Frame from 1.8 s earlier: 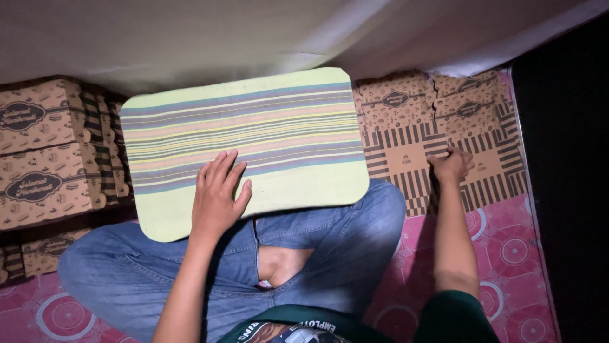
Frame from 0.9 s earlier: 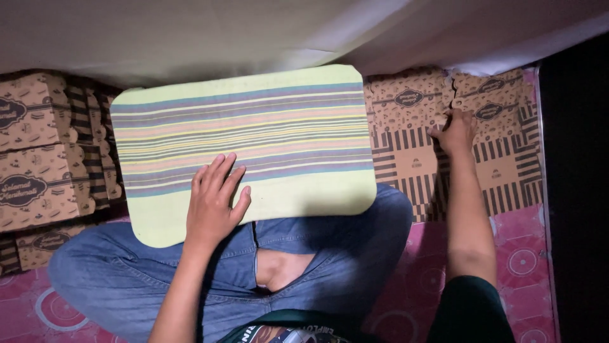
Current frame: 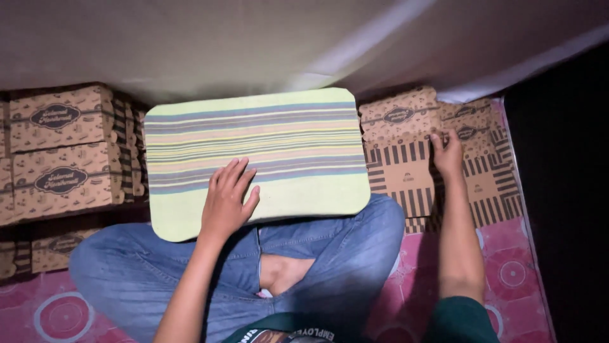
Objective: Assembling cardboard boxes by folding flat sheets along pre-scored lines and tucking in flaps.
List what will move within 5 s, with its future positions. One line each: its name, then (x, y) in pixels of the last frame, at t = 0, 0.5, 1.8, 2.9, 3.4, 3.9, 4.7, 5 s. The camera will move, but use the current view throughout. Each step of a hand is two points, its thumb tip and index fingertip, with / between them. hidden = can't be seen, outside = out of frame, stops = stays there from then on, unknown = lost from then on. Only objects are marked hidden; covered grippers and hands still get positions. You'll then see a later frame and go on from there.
printed brown cardboard box blank: (402, 151) (409, 154) (260, 175) (235, 169) (240, 166) (236, 168) (243, 171) (245, 168)
left hand: (258, 187)/(254, 170) (257, 188)/(253, 170) (185, 204)/(173, 188) (278, 212)/(270, 179) (279, 212)/(271, 177) (280, 213)/(272, 178) (191, 199)/(159, 177) (218, 182)/(184, 158)
right hand: (432, 135)/(438, 134) (440, 134)/(441, 131) (334, 211)/(338, 210) (283, 203)/(292, 174) (273, 118)/(292, 91) (273, 161)/(292, 132) (285, 187)/(295, 154) (285, 187)/(294, 155)

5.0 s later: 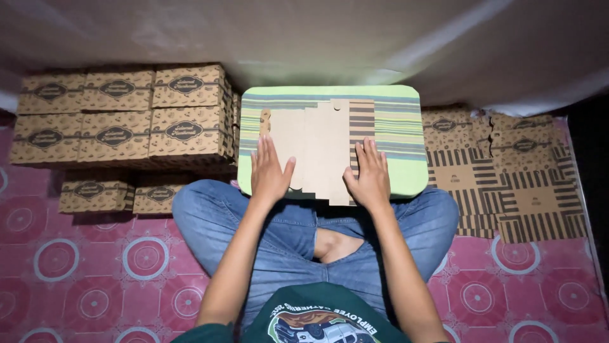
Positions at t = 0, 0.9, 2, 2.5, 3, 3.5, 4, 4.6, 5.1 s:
printed brown cardboard box blank: (316, 151) (314, 151) (347, 149) (345, 151) (347, 151) (344, 153) (323, 151) (338, 143) (338, 140)
left hand: (294, 158)/(269, 138) (259, 143)/(255, 127) (340, 122)/(320, 101) (358, 194)/(330, 155) (341, 189)/(332, 143) (332, 170)/(330, 149) (271, 179)/(242, 157) (274, 184)/(279, 164) (273, 167)/(271, 162)
right hand: (348, 170)/(357, 145) (372, 161)/(369, 140) (390, 160)/(383, 145) (390, 163)/(382, 148) (391, 161)/(383, 146) (388, 161)/(380, 147) (400, 159)/(392, 152) (343, 177)/(345, 163) (311, 166)/(315, 150)

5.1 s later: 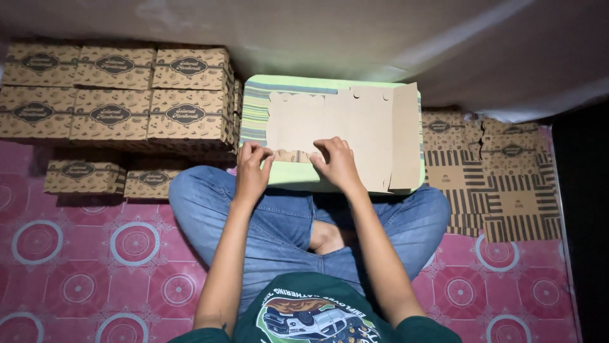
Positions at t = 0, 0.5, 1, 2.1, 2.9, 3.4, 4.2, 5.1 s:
printed brown cardboard box blank: (340, 135) (341, 135) (338, 132) (345, 130) (344, 128) (345, 124) (343, 125) (343, 130)
left hand: (274, 158)/(272, 154) (281, 158)/(276, 158) (280, 158)/(279, 155) (335, 172)/(322, 165) (323, 162)/(321, 147) (334, 160)/(327, 157) (344, 159)/(327, 157) (376, 226)/(368, 213)
right hand: (311, 159)/(316, 144) (285, 159)/(299, 136) (315, 161)/(327, 137) (347, 183)/(349, 156) (371, 183)/(367, 155) (356, 162)/(379, 134) (393, 160)/(421, 138) (404, 120)/(409, 110)

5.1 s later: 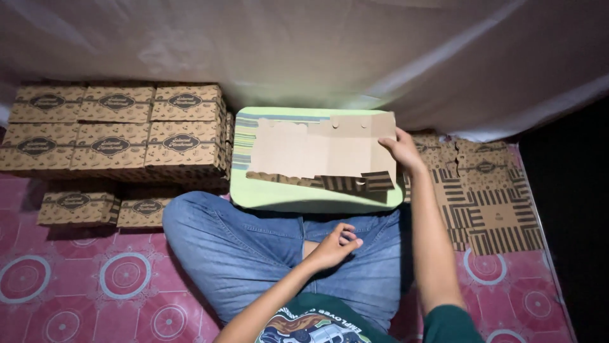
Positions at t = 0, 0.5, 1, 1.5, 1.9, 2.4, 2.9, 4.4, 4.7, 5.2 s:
printed brown cardboard box blank: (324, 152) (354, 186) (333, 179) (336, 167) (334, 168) (335, 168) (334, 166) (336, 161) (339, 158) (328, 156)
left hand: (360, 243)/(352, 231) (340, 244)/(332, 228) (272, 186)/(261, 165) (265, 164)/(262, 143) (273, 197)/(272, 190) (286, 205)/(290, 193) (284, 212)/(290, 195) (297, 209)/(302, 188) (294, 191)/(282, 175) (259, 171)/(256, 155)
right hand: (378, 141)/(382, 132) (369, 246)/(382, 238) (340, 240)/(340, 219) (323, 202)/(319, 197) (315, 186)/(316, 176) (296, 207)/(291, 195) (319, 209)/(313, 194) (368, 199)/(359, 188) (374, 191)/(369, 183) (360, 192)/(357, 183)

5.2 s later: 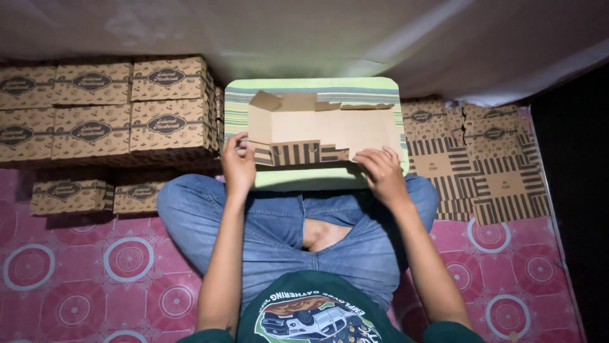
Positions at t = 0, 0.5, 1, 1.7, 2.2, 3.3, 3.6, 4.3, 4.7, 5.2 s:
printed brown cardboard box blank: (324, 131) (308, 133) (309, 132) (308, 131) (308, 131) (302, 138) (306, 133) (319, 140) stops
left hand: (252, 151)/(247, 133) (257, 159)/(259, 154) (314, 178)/(315, 165) (311, 176)/(314, 164) (300, 171)/(302, 160) (335, 182)/(339, 174) (329, 184)/(324, 172) (276, 187)/(270, 172) (282, 198)/(282, 188) (289, 199)/(288, 194)
right hand: (358, 168)/(354, 158) (345, 154)/(349, 152) (336, 164)/(343, 162) (369, 165)/(380, 160) (383, 157)/(389, 153) (323, 112)/(321, 111) (331, 128)/(329, 124) (346, 84)/(340, 77) (359, 163)/(379, 149) (349, 195)/(352, 191)

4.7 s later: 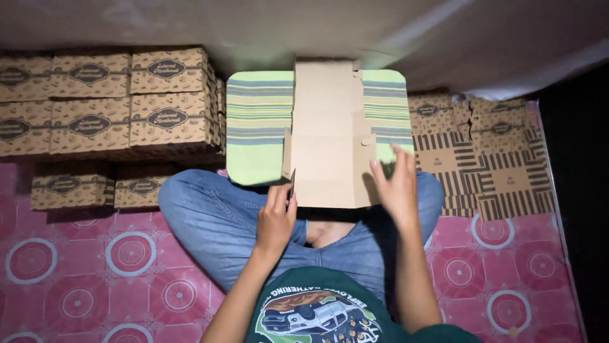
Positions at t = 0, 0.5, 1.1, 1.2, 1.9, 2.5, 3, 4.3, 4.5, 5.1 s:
printed brown cardboard box blank: (328, 135) (331, 132) (329, 124) (328, 123) (326, 127) (329, 125) (329, 126) (330, 124) (331, 124) (322, 121)
left hand: (292, 196)/(292, 186) (299, 197)/(298, 191) (297, 164)/(292, 164) (296, 165)/(292, 165) (288, 174)/(276, 153) (294, 177)/(286, 160) (295, 178)/(285, 163) (303, 177)/(294, 167) (299, 180)/(295, 167) (282, 171)/(277, 156)
right hand: (371, 161)/(391, 147) (359, 193)/(363, 189) (361, 166)/(366, 160) (351, 169)/(353, 166) (298, 190)/(301, 179) (298, 184)/(299, 173) (299, 185)/(298, 180) (302, 178)/(297, 173) (307, 179)/(302, 172) (366, 172)/(371, 163)

